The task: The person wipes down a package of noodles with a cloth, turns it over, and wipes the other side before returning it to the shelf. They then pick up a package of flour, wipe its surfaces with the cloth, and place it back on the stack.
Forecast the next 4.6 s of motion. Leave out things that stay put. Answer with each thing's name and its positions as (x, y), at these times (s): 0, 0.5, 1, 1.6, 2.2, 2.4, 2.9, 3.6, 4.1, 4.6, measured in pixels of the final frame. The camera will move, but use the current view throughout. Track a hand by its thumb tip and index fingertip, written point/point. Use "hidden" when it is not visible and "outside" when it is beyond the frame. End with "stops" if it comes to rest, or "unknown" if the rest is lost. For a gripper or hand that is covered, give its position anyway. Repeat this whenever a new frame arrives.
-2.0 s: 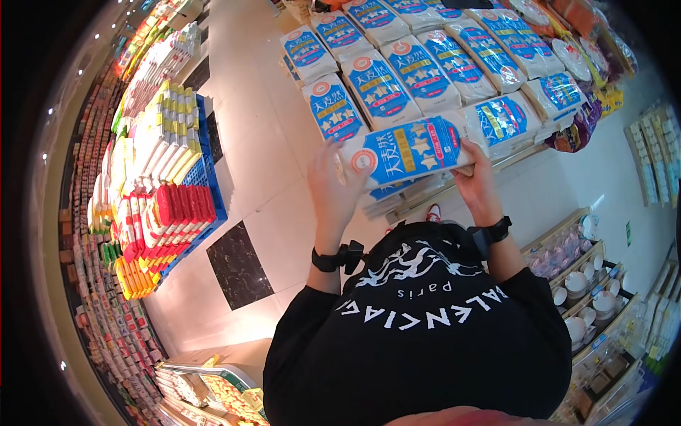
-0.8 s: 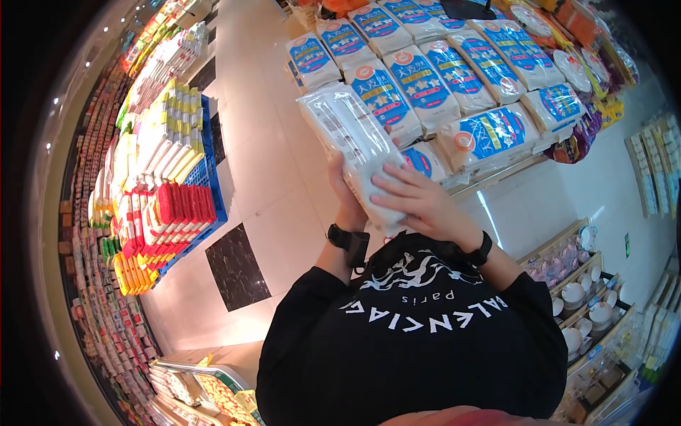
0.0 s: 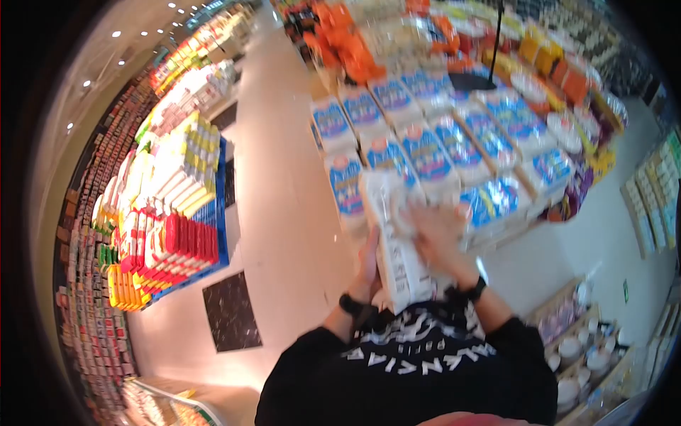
white noodle package with blue label: (396, 243) (346, 225) (349, 223) (351, 232) (343, 236) (352, 246) (363, 234) (349, 239) (448, 239) (402, 246)
small white cloth: (410, 213) (404, 239) (422, 226) (431, 208) (440, 219) (408, 222) (374, 269) (404, 278) (415, 291) (416, 296)
left hand: (373, 227)/(395, 224) (326, 220)/(354, 199) (361, 235)/(364, 218) (374, 244)/(363, 225) (371, 243)/(353, 225) (400, 255)/(388, 230) (382, 259)/(371, 235) (381, 251)/(360, 226) (414, 273)/(407, 233) (366, 253)/(360, 242)
right hand: (418, 237)/(403, 211) (418, 262)/(405, 237) (423, 219)/(405, 219) (425, 233)/(428, 211) (437, 243)/(442, 220) (412, 252)/(407, 225) (387, 294)/(374, 283) (411, 282)/(410, 242) (405, 274)/(411, 245) (397, 278)/(393, 264)

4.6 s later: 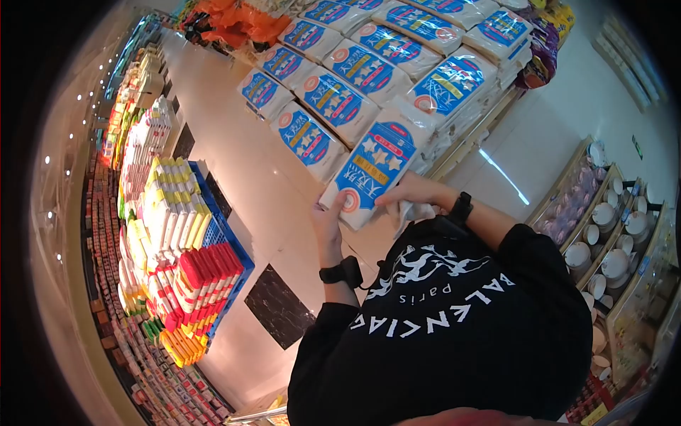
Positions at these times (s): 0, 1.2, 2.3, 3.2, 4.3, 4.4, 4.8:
small white cloth: (411, 213) (514, 132) (494, 87) (499, 67) (463, 74) (465, 101) (471, 96)
white flour package with blue label: (447, 88) (447, 88) (451, 82) (451, 95) (472, 106) (473, 97) (446, 95)
left hand: (342, 192)/(333, 184) (371, 180)/(358, 175) (438, 96)/(406, 100) (431, 107)/(420, 106) (462, 120)/(455, 119) (453, 125)/(445, 118) (419, 122)/(420, 120)
right hand: (381, 204)/(373, 190) (517, 124)/(519, 115) (492, 77)/(486, 69) (507, 64)/(502, 54) (478, 90)/(453, 71) (475, 112)/(452, 98) (494, 104)/(467, 102)

